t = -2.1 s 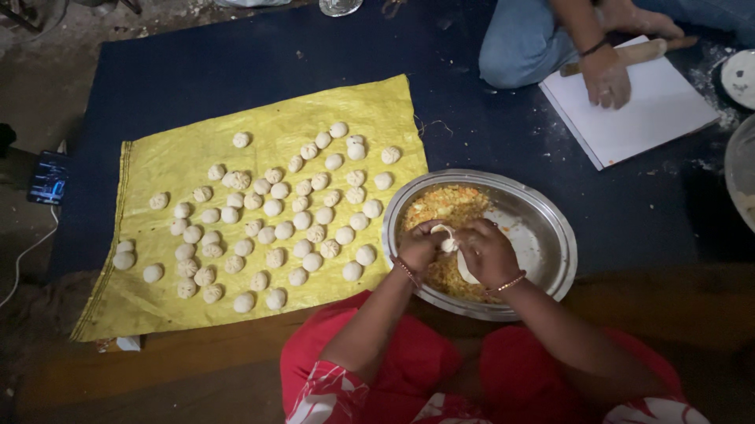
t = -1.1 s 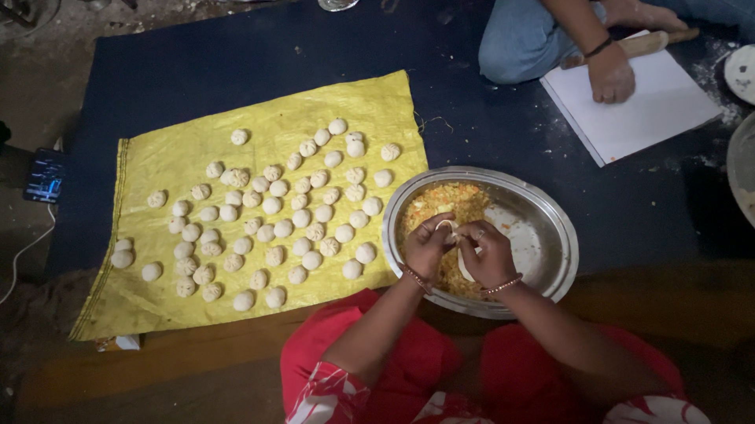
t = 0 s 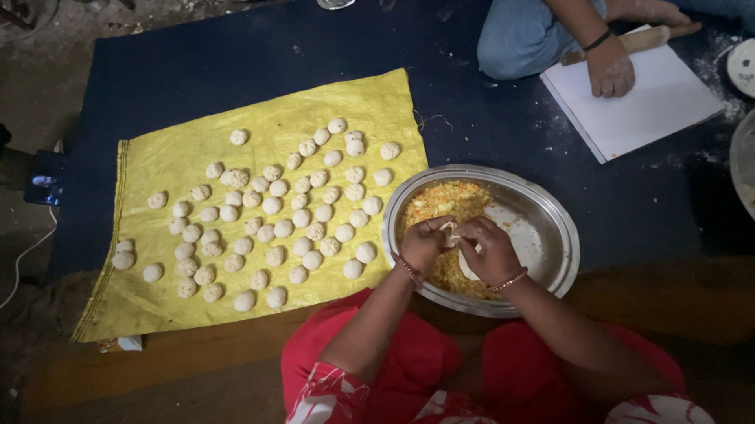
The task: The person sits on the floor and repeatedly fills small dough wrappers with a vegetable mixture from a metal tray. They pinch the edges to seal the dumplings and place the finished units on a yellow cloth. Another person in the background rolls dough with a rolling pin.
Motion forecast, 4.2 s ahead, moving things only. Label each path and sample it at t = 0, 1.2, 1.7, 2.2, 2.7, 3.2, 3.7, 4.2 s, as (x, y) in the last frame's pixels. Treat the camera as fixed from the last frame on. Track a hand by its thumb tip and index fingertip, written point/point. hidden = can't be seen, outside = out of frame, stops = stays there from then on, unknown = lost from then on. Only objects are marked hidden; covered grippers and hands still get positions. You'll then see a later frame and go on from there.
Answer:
filled dough dumpling: (449, 233) (452, 239) (452, 234) (452, 239) (443, 250) (449, 242) (452, 237) (449, 236)
left hand: (446, 231)/(454, 220) (446, 226)/(456, 218) (444, 221)/(457, 216) (433, 211)/(462, 217) (448, 227)/(466, 220) (440, 217)/(464, 222) (443, 221)/(462, 217) (444, 222)/(456, 215)
right hand: (459, 240)/(457, 228) (460, 237)/(456, 229) (460, 236)/(457, 222) (460, 238)/(457, 232) (456, 248)/(448, 241) (455, 243)/(455, 244) (459, 242)/(453, 234) (497, 209)/(486, 202)

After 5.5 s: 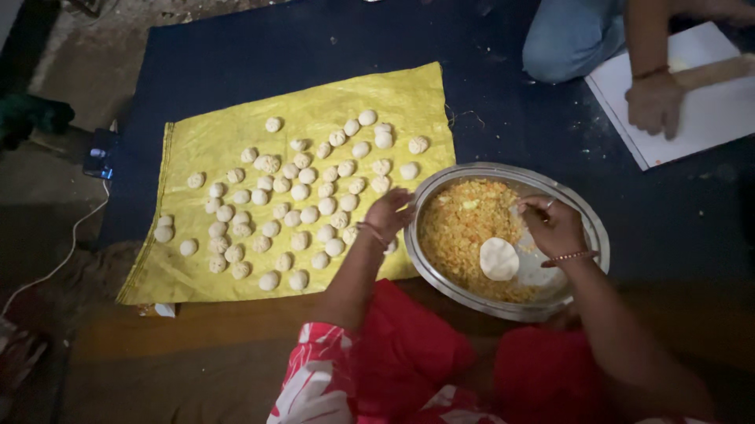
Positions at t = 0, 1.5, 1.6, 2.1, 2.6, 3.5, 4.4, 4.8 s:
round dough wrapper for a dumpling: (499, 259) (466, 229) (462, 226) (449, 219) (448, 222) (463, 230) stops
left hand: (391, 189)/(400, 187) (448, 214)/(465, 213) (445, 212)/(462, 210) (432, 207)/(446, 202) (433, 208)/(448, 204) (454, 216)/(473, 217) (451, 211)/(471, 211) (466, 222)/(476, 219)
right hand: (523, 211)/(521, 207) (523, 217)/(520, 209) (513, 227)/(511, 219) (525, 238)/(517, 226) (510, 250)/(504, 241) (475, 237)/(461, 226) (502, 258)/(510, 254) (504, 248)/(511, 240)

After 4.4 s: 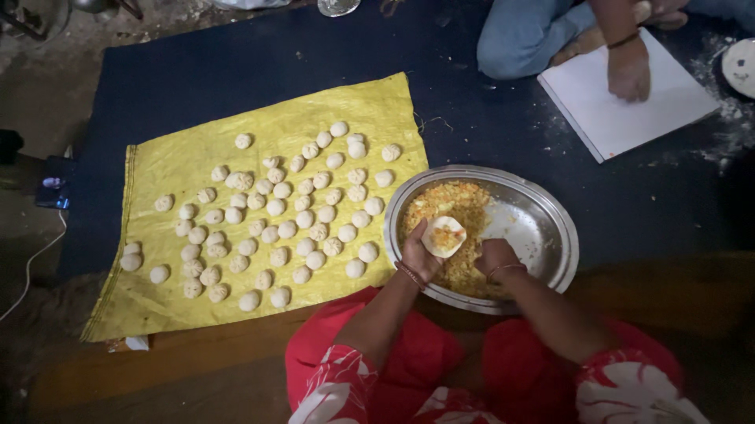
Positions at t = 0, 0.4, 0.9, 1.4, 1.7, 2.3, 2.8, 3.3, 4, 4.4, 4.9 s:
left hand: (424, 220)/(443, 218) (439, 230)/(448, 225) (441, 229)/(454, 227) (437, 221)/(454, 224) (444, 225)/(453, 223) (442, 225)/(447, 220) (430, 217)/(452, 219) (429, 221)/(452, 218) (450, 235)/(451, 226) stops
right hand: (477, 261)/(483, 256) (478, 251)/(482, 243) (461, 238)/(452, 234) (470, 229)/(467, 225) (460, 235)/(458, 227) (479, 252)/(483, 248) (470, 255)/(481, 239) (469, 245)/(466, 230) (469, 239)/(465, 231) stops

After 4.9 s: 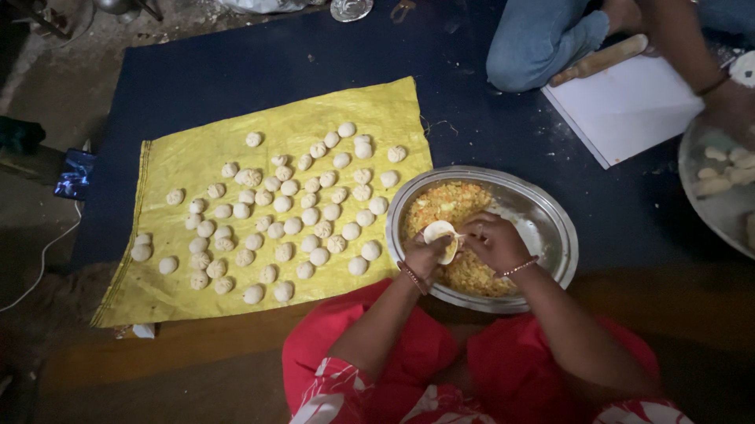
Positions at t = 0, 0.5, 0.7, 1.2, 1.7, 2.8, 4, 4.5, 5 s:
right hand: (465, 240)/(460, 230) (466, 240)/(460, 233) (466, 240)/(462, 235) (461, 246)/(457, 238) (465, 246)/(455, 231) (458, 250)/(455, 243) stops

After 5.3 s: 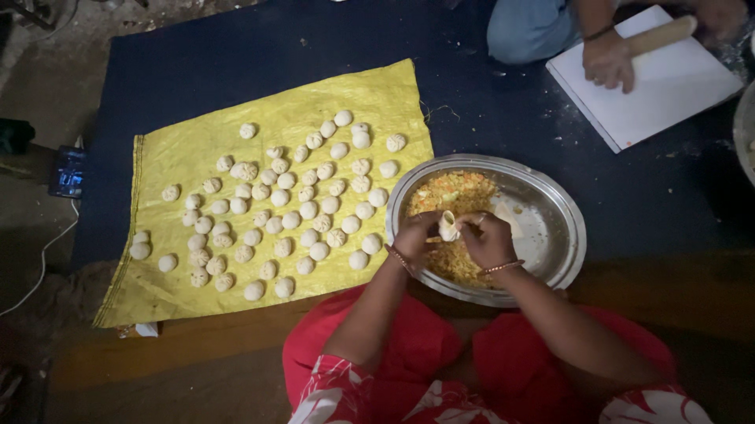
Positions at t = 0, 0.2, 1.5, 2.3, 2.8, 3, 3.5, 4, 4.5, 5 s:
round dough wrapper for a dumpling: (448, 226) (447, 226) (447, 236) (445, 230) (440, 240) (443, 233) (448, 235) (438, 225) (327, 202) (281, 174)
left hand: (439, 215)/(449, 215) (435, 213)/(452, 210) (441, 214)/(459, 218) (429, 207)/(453, 208) (440, 214)/(459, 220) (437, 212)/(458, 215) (445, 220)/(460, 217) (442, 220)/(447, 211) (301, 191)/(316, 191) (262, 166)/(277, 160)
right hand: (462, 227)/(459, 221) (460, 229)/(456, 221) (454, 231)/(451, 223) (455, 232)/(450, 223) (449, 240)/(442, 233) (453, 235)/(449, 228) (454, 233)/(451, 230) (487, 200)/(479, 193) (490, 202)/(486, 195) (494, 204)/(492, 197)

